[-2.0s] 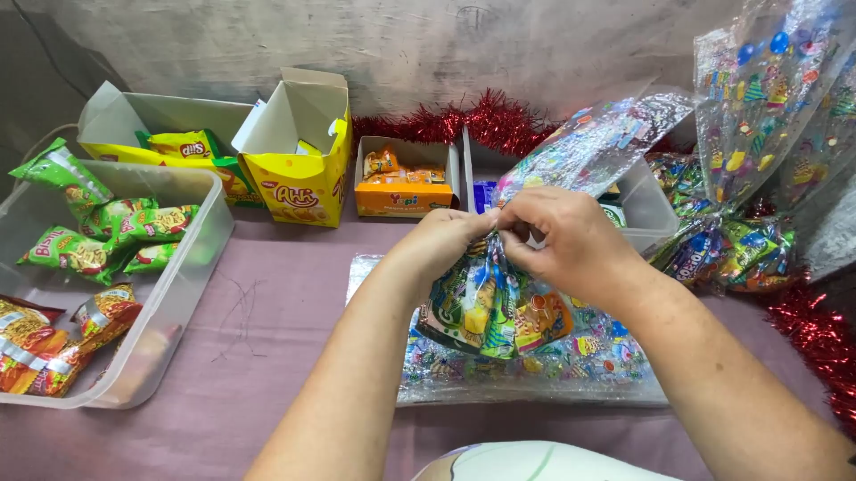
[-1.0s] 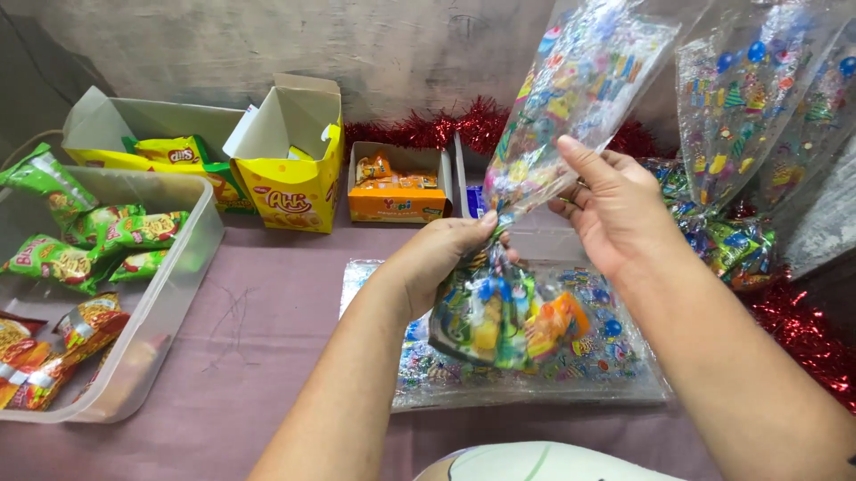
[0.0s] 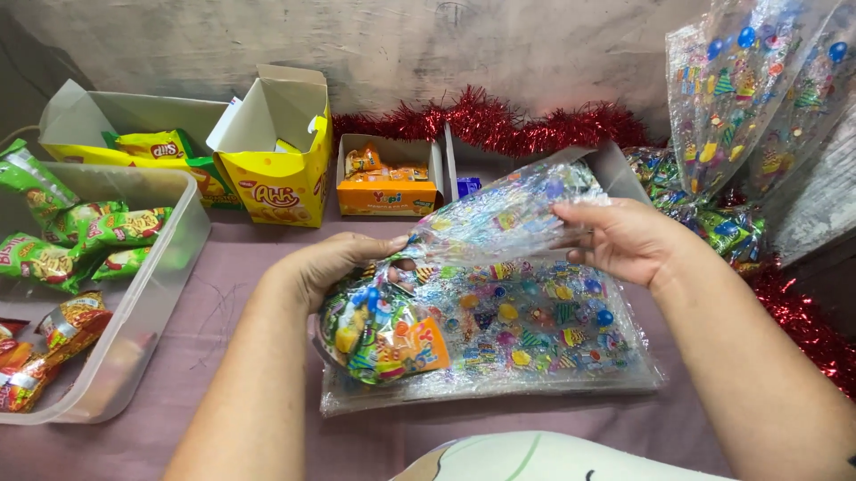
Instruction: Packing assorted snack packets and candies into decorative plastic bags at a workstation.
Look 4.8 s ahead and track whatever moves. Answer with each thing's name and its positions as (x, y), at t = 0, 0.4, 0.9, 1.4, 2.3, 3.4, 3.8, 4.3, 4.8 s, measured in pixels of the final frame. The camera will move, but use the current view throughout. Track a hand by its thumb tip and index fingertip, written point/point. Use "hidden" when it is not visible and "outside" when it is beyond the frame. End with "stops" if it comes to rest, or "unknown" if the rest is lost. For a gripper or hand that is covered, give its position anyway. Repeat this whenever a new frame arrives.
filled balloon-print snack bag: (391, 294) (385, 298) (386, 293) (389, 278) (507, 245) (468, 268) (468, 284) (474, 278) (547, 332)
left hand: (417, 249)/(416, 273) (436, 264)/(426, 287) (433, 251)/(424, 281) (414, 227)/(426, 249) (533, 194)/(497, 211) (289, 198)/(301, 223) (271, 239)/(298, 246) (295, 247)/(292, 266) (275, 168)/(288, 191)
right hand: (554, 212)/(555, 214) (575, 207)/(582, 196) (601, 189)/(595, 186) (652, 164)/(620, 147) (508, 250)/(500, 241) (459, 270)/(475, 281) (468, 292)/(484, 301) (476, 294)/(490, 303) (497, 294)/(494, 305)

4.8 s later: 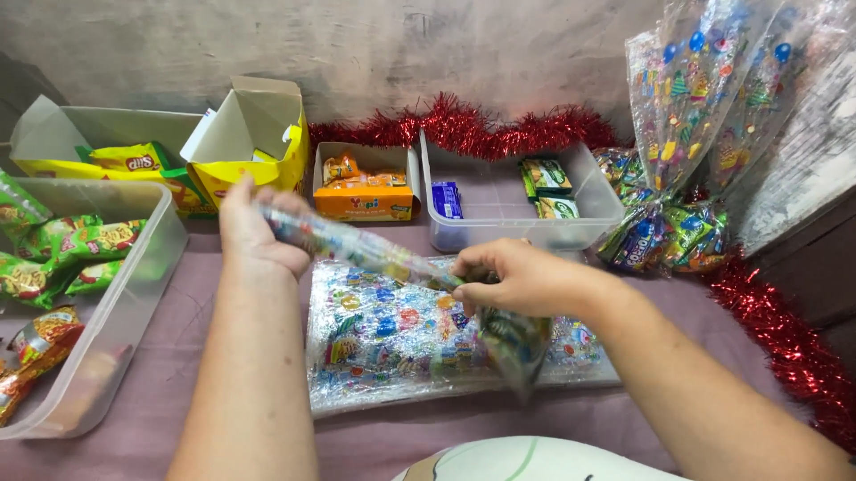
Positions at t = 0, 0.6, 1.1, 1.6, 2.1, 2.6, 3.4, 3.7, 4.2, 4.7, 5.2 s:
filled balloon-print snack bag: (502, 321) (545, 251) (662, 265) (709, 284) (721, 264) (731, 255) (722, 269) stops
left hand: (244, 178)/(258, 200) (548, 265)/(533, 243) (636, 287)/(616, 266) (674, 302)/(651, 288) (679, 280)/(675, 270) (696, 306)/(672, 276) (444, 299)/(451, 284) (438, 314)/(434, 282) (390, 305)/(366, 270) (376, 304)/(345, 269) (332, 294)/(310, 289)
right hand: (463, 290)/(461, 301) (526, 235)/(530, 218) (682, 281)/(687, 251) (727, 306)/(742, 295) (745, 285)/(755, 277) (713, 295)/(706, 284) (485, 303)/(465, 276) (438, 312)/(439, 280) (518, 282)/(535, 263) (562, 286)/(594, 263) (581, 287)/(593, 278)

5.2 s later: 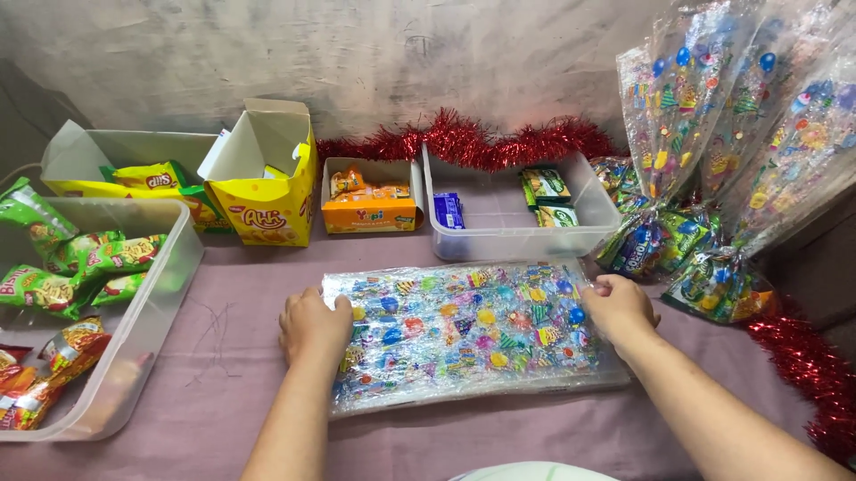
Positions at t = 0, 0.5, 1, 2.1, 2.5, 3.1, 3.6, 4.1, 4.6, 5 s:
empty balloon-print plastic bag: (465, 329) (465, 327) (457, 305) (471, 199) (451, 214) (445, 214) (452, 219) (448, 216) (445, 213) (442, 213)
left hand: (342, 300)/(321, 295) (330, 300)/(315, 293) (327, 254)/(329, 250) (442, 303)/(420, 280) (431, 283)/(407, 275) (425, 274)/(388, 276) (435, 303)/(416, 301) (422, 291)/(416, 303) (417, 286)/(418, 293) (408, 276)/(404, 286)
right hand: (583, 292)/(595, 283) (580, 291)/(584, 283) (569, 266)/(572, 239) (541, 237)/(540, 229) (463, 304)/(466, 253) (478, 293)/(474, 297) (488, 278)/(487, 281) (487, 293)/(509, 287) (528, 291)/(519, 272) (512, 282)/(521, 279)

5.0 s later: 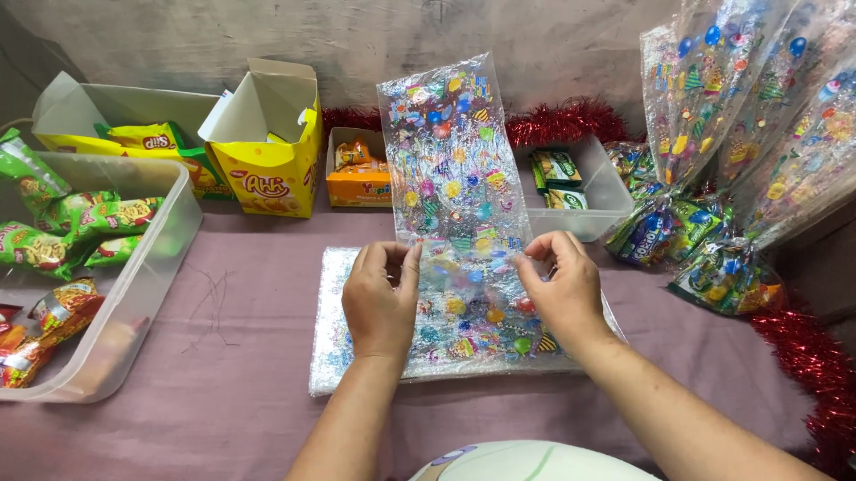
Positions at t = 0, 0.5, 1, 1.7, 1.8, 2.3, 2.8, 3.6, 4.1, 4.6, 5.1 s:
empty balloon-print plastic bag: (453, 184) (442, 189) (450, 185) (450, 194) (453, 195) (464, 181) (461, 187) (470, 186) (466, 183) (464, 183) (471, 175)
left hand: (415, 248)/(410, 258) (425, 212)/(427, 217) (420, 211)/(433, 223) (396, 223)/(408, 231) (386, 228)/(394, 230) (466, 256)/(420, 216) (436, 253)/(435, 236) (408, 274)/(401, 278) (398, 260)/(396, 256) (393, 252)/(389, 245) (409, 238)/(390, 249)
right hand: (521, 261)/(530, 258) (511, 254)/(511, 266) (517, 242)/(515, 234) (514, 250)/(512, 251) (514, 256)/(514, 262) (516, 255)/(531, 220) (513, 246)/(540, 203) (550, 257)/(579, 237) (545, 262)/(554, 260) (545, 252)/(540, 243) (557, 248)/(576, 225)

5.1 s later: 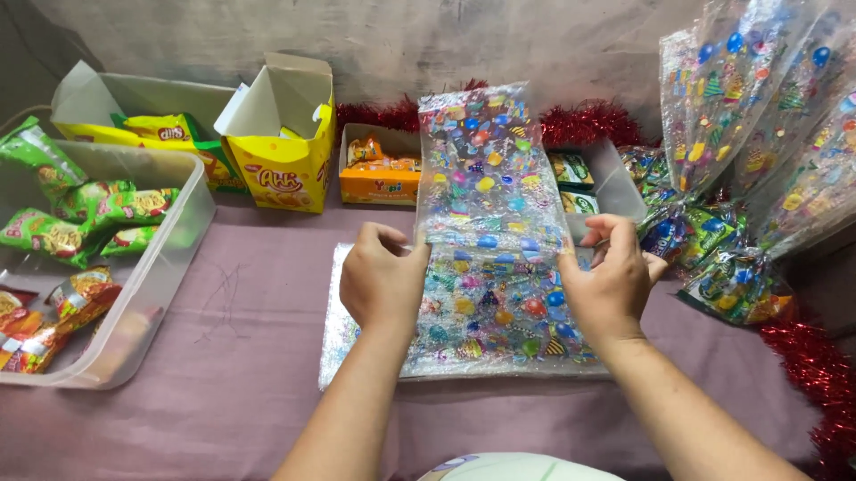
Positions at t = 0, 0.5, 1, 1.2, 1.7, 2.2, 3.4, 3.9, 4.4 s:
empty balloon-print plastic bag: (487, 176) (472, 175) (486, 184) (485, 183) (485, 168) (485, 182) (475, 189) (469, 178) (472, 179)
left hand: (424, 238)/(404, 248) (402, 257)/(399, 264) (416, 251)/(418, 252) (418, 252)/(414, 251) (409, 247)/(415, 253) (414, 256)/(416, 255) (428, 264)/(424, 251) (415, 255)/(413, 270) (435, 275)/(443, 276)
right hand: (569, 251)/(591, 230) (551, 258)/(562, 255) (561, 258)/(570, 243) (562, 258)/(577, 239) (562, 257)/(575, 239) (568, 256)/(571, 254) (515, 259)/(513, 202) (551, 244)/(565, 218) (533, 244)/(530, 246)

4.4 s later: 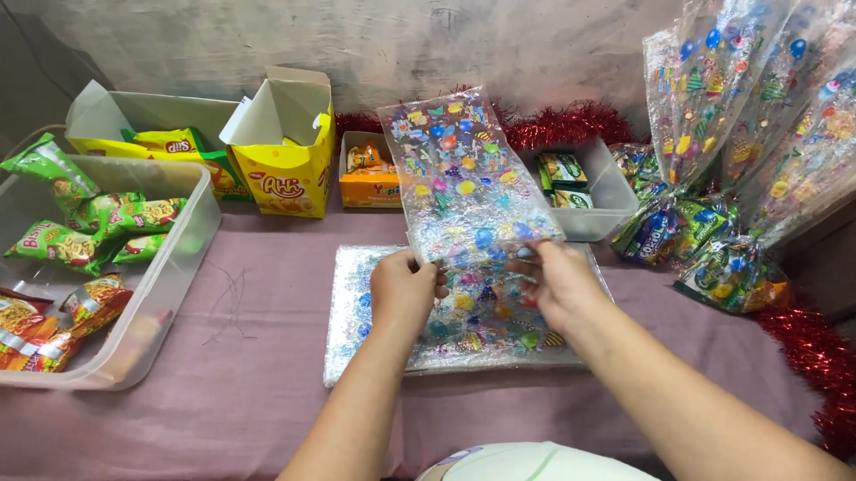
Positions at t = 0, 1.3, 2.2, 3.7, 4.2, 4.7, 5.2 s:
left hand: (432, 272)/(440, 273) (403, 248)/(399, 241) (422, 244)/(420, 233) (407, 232)/(399, 230) (408, 239)/(411, 238) (419, 251)/(420, 258) (427, 242)/(429, 240)
right hand: (527, 239)/(524, 243) (544, 239)/(551, 219) (521, 236)/(500, 189) (535, 237)/(544, 224) (554, 233)/(563, 221) (558, 244)/(565, 242) (556, 235)/(549, 225)

